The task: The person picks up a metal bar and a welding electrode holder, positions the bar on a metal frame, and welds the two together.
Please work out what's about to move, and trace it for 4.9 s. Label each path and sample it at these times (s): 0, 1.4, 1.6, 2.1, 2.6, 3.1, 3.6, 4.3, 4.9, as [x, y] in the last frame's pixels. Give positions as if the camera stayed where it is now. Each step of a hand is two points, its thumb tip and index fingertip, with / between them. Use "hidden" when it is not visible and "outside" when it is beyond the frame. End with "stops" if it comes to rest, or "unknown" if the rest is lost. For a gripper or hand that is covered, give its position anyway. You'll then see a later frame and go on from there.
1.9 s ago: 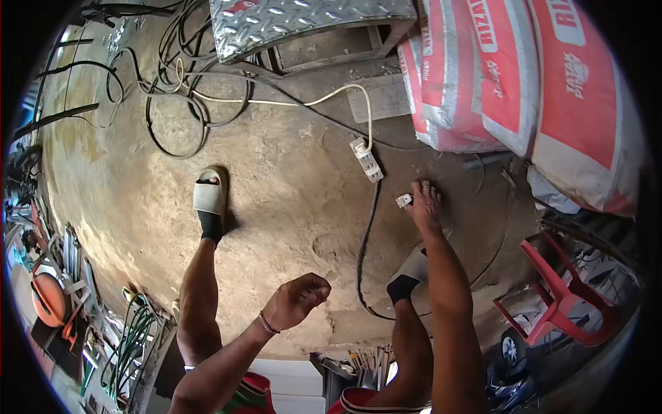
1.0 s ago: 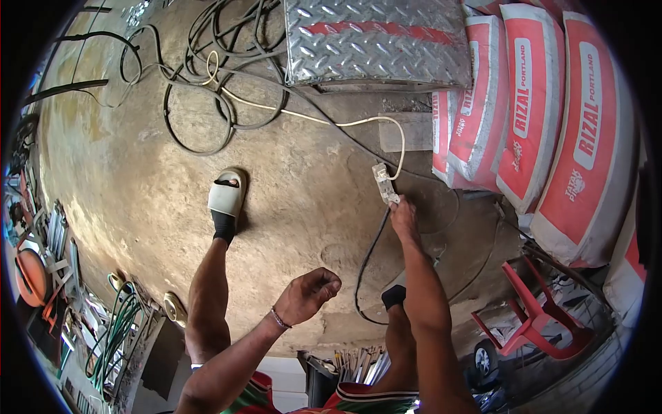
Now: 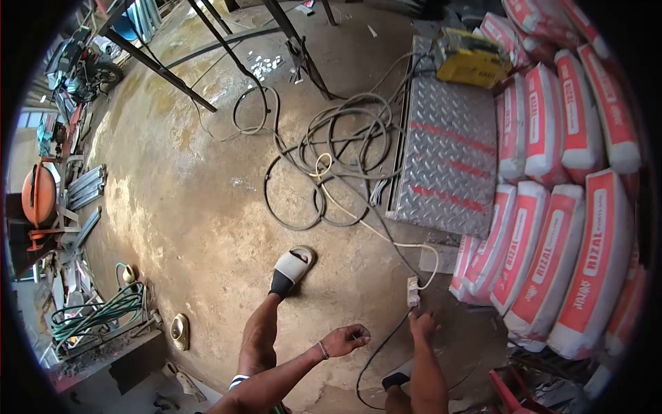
right hand: [410, 316]/[430, 313] [382, 384]/[383, 383] [341, 395]/[343, 394] [208, 311]/[220, 314] [224, 236]/[227, 242] [193, 87]/[196, 99] [125, 154]/[130, 165] [125, 195]/[133, 202] outside

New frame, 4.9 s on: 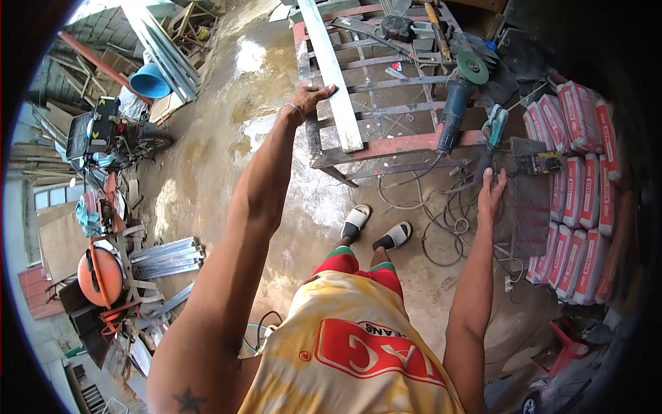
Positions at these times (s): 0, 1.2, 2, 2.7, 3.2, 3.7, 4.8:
long galvanized metal bar: [326, 57] [316, 50] [310, 53] [292, 49] [288, 42] stops
teal welding electrode holder with rod: [494, 135] [521, 108] [347, 315] [287, 322] [266, 300] [248, 258] [240, 216]
left hand: [335, 90]/[329, 93] [336, 90]/[333, 96] [338, 97]/[333, 100] [316, 83]/[317, 86] [316, 82]/[317, 86] [315, 82]/[320, 90] [317, 84]/[320, 93]
right hand: [488, 169]/[502, 171] [511, 117]/[515, 129] [330, 307]/[355, 314] [274, 324]/[296, 327] [252, 302]/[278, 309] [230, 250]/[262, 268] [229, 230]/[258, 229]

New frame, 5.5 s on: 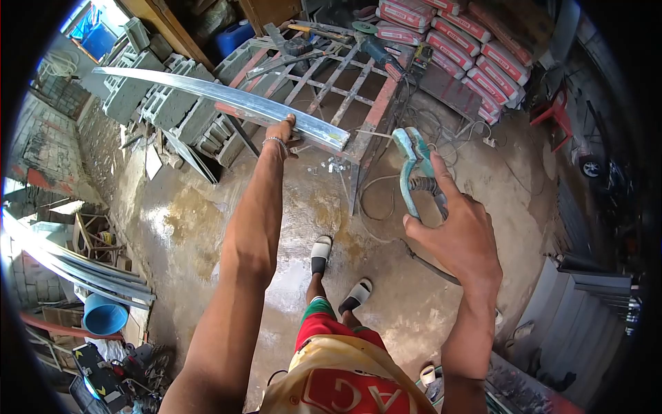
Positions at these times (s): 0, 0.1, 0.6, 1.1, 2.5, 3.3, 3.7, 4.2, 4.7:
long galvanized metal bar: [236, 97] [235, 97] [237, 97] [243, 99] [246, 99] [250, 100] [254, 101] stops
teal welding electrode holder with rod: [419, 171] [412, 175] [410, 194] [420, 205] [411, 213] [401, 229] [396, 240] [388, 234] [389, 229]
right hand: [415, 222]/[436, 160] [414, 214]/[438, 153] [406, 237]/[429, 183] [407, 249]/[439, 196] [394, 252]/[432, 206] [376, 257]/[415, 224] [375, 263]/[412, 233] [368, 259]/[402, 229] [367, 254]/[404, 223]

